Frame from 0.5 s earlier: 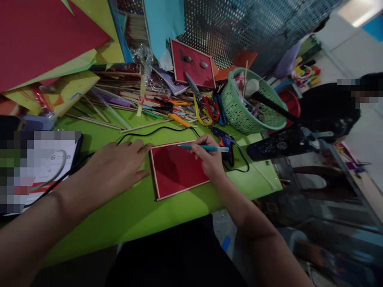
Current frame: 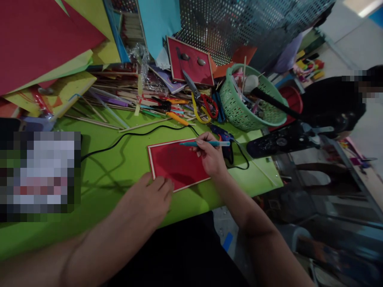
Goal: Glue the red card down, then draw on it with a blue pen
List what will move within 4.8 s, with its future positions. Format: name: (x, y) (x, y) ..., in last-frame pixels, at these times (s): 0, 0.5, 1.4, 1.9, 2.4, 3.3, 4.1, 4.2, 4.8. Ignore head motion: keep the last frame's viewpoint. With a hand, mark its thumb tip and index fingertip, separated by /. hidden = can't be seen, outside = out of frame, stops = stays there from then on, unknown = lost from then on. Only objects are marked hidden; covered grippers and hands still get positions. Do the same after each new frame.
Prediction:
blue pen: (205, 143) (206, 142) (208, 142) (209, 143) (201, 149) (195, 153) (192, 154) (192, 154) (190, 155)
left hand: (163, 196)/(168, 189) (177, 199)/(181, 184) (183, 218)/(189, 185) (181, 213)/(188, 183) stops
right hand: (196, 140)/(199, 143) (198, 138)/(200, 141) (200, 138)/(202, 141) (202, 138)/(203, 141) (188, 147)/(193, 147) (181, 153)/(186, 154) (177, 154)/(183, 153) (177, 154)/(183, 153) (175, 157)/(180, 154)

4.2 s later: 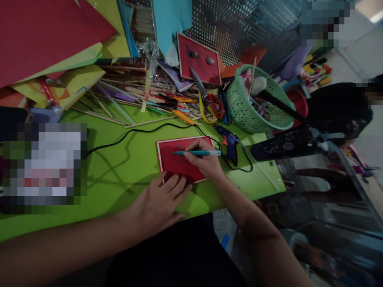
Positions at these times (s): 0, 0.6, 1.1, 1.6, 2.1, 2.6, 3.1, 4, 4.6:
right hand: (183, 152)/(188, 152) (181, 156)/(185, 153) (186, 154)/(192, 154) (185, 155)/(191, 155) (184, 155)/(189, 155) (184, 157)/(190, 156) (186, 157)/(193, 157) (185, 159)/(190, 159) (182, 163)/(188, 162)

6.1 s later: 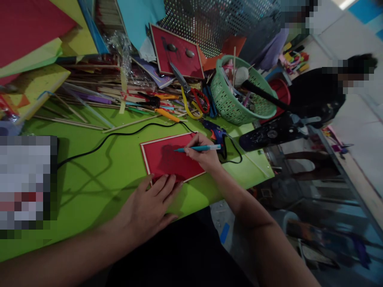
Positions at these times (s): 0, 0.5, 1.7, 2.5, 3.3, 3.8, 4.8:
blue pen: (198, 148) (199, 148) (200, 150) (201, 149) (203, 152) (202, 152) (209, 150)
right hand: (183, 148)/(190, 148) (185, 147)/(192, 147) (187, 149)/(193, 149) (187, 149)/(193, 149) (188, 153)/(194, 152) (188, 153)/(194, 153) (196, 149)/(201, 149)

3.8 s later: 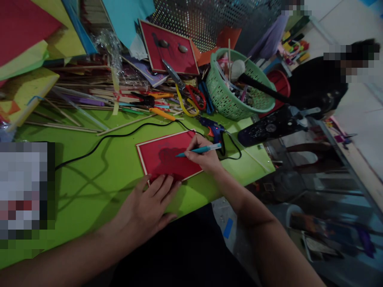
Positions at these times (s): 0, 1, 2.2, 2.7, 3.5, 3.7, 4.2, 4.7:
blue pen: (199, 151) (206, 148) (211, 142) (197, 149) (186, 153) (186, 153) (185, 151) (192, 149)
red card with wooden stick border: (171, 159) (171, 159) (172, 160) (171, 166) stops
left hand: (175, 210)/(179, 183) (175, 209)/(180, 183) (177, 209)/(179, 183) (180, 218)/(182, 192) stops
right hand: (184, 152)/(190, 151) (192, 147)/(198, 148) (202, 137)/(200, 135) (183, 149)/(185, 147) (172, 153)/(178, 153) (171, 153)/(178, 153) (173, 151)/(178, 152) (179, 147)/(185, 148)

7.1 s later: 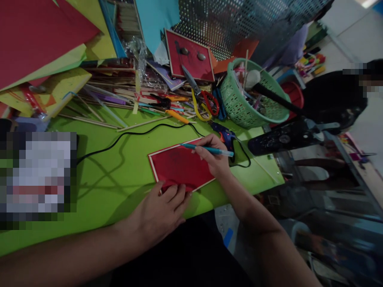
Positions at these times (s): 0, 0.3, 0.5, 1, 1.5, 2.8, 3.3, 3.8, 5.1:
blue pen: (207, 149) (216, 146) (221, 146) (229, 149) (228, 151) (214, 150) (208, 151) (202, 151) (194, 157)
left hand: (184, 213)/(191, 193) (172, 199)/(187, 192) (174, 188)/(183, 184) (157, 151)/(154, 148) (154, 145)/(153, 145) (153, 146)/(152, 145) (149, 149)/(151, 148) (152, 157)/(151, 151) (142, 188)/(155, 181)
right hand: (195, 147)/(199, 146) (207, 142)/(209, 142) (211, 140)/(212, 141) (221, 142)/(219, 143) (221, 146)/(220, 145) (204, 149)/(200, 145) (196, 151)/(195, 146) (186, 151)/(191, 152) (179, 158)/(183, 158)

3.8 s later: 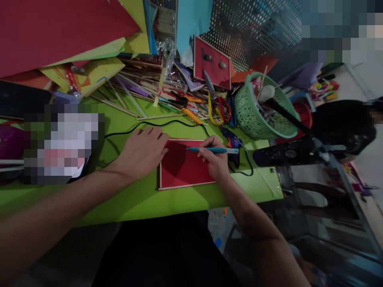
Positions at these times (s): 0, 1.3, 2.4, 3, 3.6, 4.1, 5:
blue pen: (212, 150) (204, 154) (205, 154) (203, 156) stops
left hand: (164, 148)/(163, 142) (151, 174)/(163, 170) stops
right hand: (197, 147)/(201, 149) (189, 152)/(193, 153) (190, 152)/(194, 153) (188, 155)/(193, 155) (189, 155)/(193, 155) (188, 157)/(192, 158) (188, 160)/(192, 159)

